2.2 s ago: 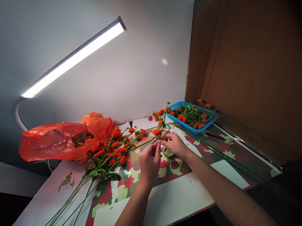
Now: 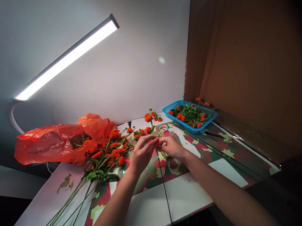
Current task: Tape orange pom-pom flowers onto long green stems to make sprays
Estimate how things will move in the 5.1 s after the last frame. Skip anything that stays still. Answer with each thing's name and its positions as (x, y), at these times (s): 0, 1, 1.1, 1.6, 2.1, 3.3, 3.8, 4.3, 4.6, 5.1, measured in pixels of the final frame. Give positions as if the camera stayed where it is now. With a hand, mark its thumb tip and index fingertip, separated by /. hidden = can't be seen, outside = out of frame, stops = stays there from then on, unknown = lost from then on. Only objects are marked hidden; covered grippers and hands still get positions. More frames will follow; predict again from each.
orange flower spray on long green stem: (155, 143) (156, 148) (156, 148) (156, 140) (157, 138) stops
roll of green floral tape: hidden hidden hidden (168, 150) (168, 154) (167, 155) (163, 155) (165, 155) (163, 153) (164, 151)
left hand: (155, 144)/(158, 139) (157, 145)/(155, 146) (157, 145)/(155, 144) (158, 149)/(157, 150) (160, 151)/(159, 152) (157, 149)/(158, 151) (154, 147)/(156, 153) (158, 148)/(159, 152) (155, 147)/(157, 151) (157, 149)/(158, 153)

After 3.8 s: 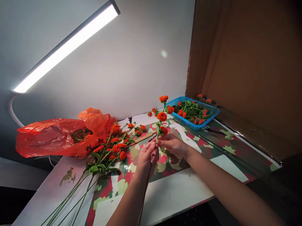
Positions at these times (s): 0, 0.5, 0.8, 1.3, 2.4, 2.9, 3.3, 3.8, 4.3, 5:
orange flower spray on long green stem: (159, 132) (159, 133) (158, 133) (159, 131) (158, 133) (158, 134) (159, 136) (162, 134) (170, 126) (173, 122)
roll of green floral tape: (165, 150) (166, 150) (164, 148) (166, 146) (166, 148) (167, 148) (169, 149) (170, 147) (176, 141) (175, 138)
left hand: (156, 142)/(157, 148) (160, 144)/(161, 147) (157, 142)/(159, 146) (159, 144)/(160, 148) (160, 146)/(159, 148) (161, 146)/(162, 148) (163, 147)/(163, 150) (164, 147)/(165, 148) (150, 112)/(148, 110) (172, 134)/(169, 137)
right hand: (157, 142)/(156, 145) (156, 140)/(157, 140) (157, 141)/(155, 143) (157, 139)/(157, 141) (158, 140)/(157, 141) (159, 141)/(159, 143) (158, 142)/(159, 144) (161, 139)/(161, 141) (167, 130)/(170, 133) (171, 124)/(173, 128)

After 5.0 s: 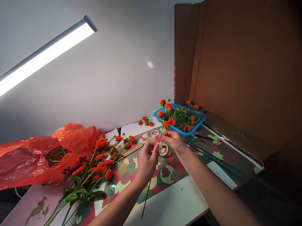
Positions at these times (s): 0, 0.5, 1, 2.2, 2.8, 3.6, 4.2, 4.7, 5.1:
small orange pom-pom flower sprig: (140, 122) (140, 122) (140, 122) (140, 122) (146, 132) (154, 128) (153, 133) (149, 133) (153, 141)
left hand: (160, 147)/(159, 149) (159, 146)/(159, 152) (162, 148)/(162, 150) (142, 118)/(139, 120) (156, 138)/(154, 140) (158, 142)/(156, 137) (158, 147)/(156, 143) (151, 144)/(150, 143) (157, 152)/(157, 152)
right hand: (159, 136)/(162, 139) (159, 136)/(159, 137) (158, 138)/(159, 140) (159, 137)/(160, 141) (157, 138)/(159, 142) (158, 138)/(158, 141) (157, 139)/(158, 143) stops

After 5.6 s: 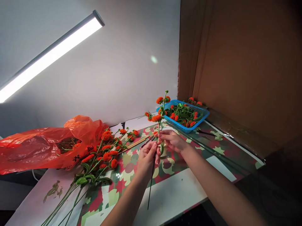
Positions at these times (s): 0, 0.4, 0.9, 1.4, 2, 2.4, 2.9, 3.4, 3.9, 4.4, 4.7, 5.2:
small orange pom-pom flower sprig: (155, 134) (155, 134) (155, 134) (156, 134) (151, 126) (153, 126) (153, 127) (152, 130) (151, 130) (155, 129) stops
left hand: (157, 143)/(159, 147) (161, 146)/(161, 147) (160, 146)/(162, 149) (154, 144)/(153, 144) (155, 137)/(155, 137) (157, 139)/(158, 137) (159, 143)/(160, 138) (160, 143)/(159, 141) (158, 142)/(159, 143) (157, 142)/(158, 143) (158, 144)/(159, 144) (154, 140)/(155, 146)
right hand: (158, 135)/(157, 136) (159, 134)/(160, 136) (162, 133)/(160, 134) (159, 135)/(159, 137) (157, 136)/(160, 139) (157, 136)/(158, 139) (157, 136)/(157, 139) (157, 137)/(159, 140) (154, 139)/(154, 140) (157, 140)/(154, 139) (155, 139)/(155, 139) (153, 138)/(153, 139)

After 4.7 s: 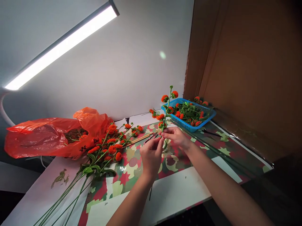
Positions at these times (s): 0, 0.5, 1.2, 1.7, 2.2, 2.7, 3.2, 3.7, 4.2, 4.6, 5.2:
orange flower spray on long green stem: (163, 128) (160, 127) (161, 126) (161, 126) (156, 131) (156, 131) (159, 127) (162, 123) (160, 128) (157, 131) (158, 130)
roll of green floral tape: (164, 145) (163, 145) (163, 148) (163, 149) (161, 153) (162, 152) (164, 151) (165, 153) (160, 151) stops
small orange pom-pom flower sprig: (161, 124) (162, 125) (161, 122) (160, 124) (151, 131) (158, 129) (155, 123) (159, 121) (161, 125) (152, 129) (152, 129)
left hand: (163, 140)/(163, 140) (160, 136)/(160, 141) (162, 138)/(162, 142) (162, 137)/(163, 139) (156, 135)/(151, 129) (156, 138)/(149, 127) (163, 141)/(164, 143) (162, 142)/(162, 145) (155, 135)/(155, 130) (154, 136)/(150, 126) (156, 137)/(150, 128)
right hand: (160, 135)/(160, 135) (159, 134)/(158, 135) (160, 132)/(161, 133) (160, 134)/(161, 138) (156, 141)/(158, 144) (155, 139)/(157, 142) (158, 134)/(159, 138) (162, 137)/(160, 140) (160, 138)/(160, 141) (157, 142)/(158, 143) (157, 142)/(157, 144)

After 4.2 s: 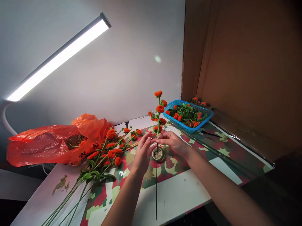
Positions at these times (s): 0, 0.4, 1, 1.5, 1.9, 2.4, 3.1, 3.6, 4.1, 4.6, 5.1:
roll of green floral tape: (158, 154) (158, 155) (157, 154) (160, 152) (159, 153) (161, 152) (164, 152) (163, 151) stops
small orange pom-pom flower sprig: (158, 129) (149, 133) (149, 133) (153, 128) (152, 127) (160, 129) (161, 128) (160, 127) (159, 128) (162, 129) (149, 125)
left hand: (152, 138)/(153, 133) (152, 139)/(148, 130) (154, 141)/(148, 132) (160, 146)/(160, 147) (154, 143)/(155, 147) (153, 146)/(155, 150) (156, 145)/(159, 148) (156, 143)/(156, 148) (159, 144)/(160, 147) (159, 148)/(159, 149) (153, 143)/(154, 146)
right hand: (157, 142)/(158, 144) (155, 146)/(156, 147) (154, 146)/(155, 147) (156, 141)/(159, 143) (154, 139)/(154, 140) (156, 143)/(156, 145) (155, 139)/(157, 142) (154, 138)/(156, 139) (156, 137)/(159, 138) (155, 135)/(157, 138) (155, 136)/(153, 140)

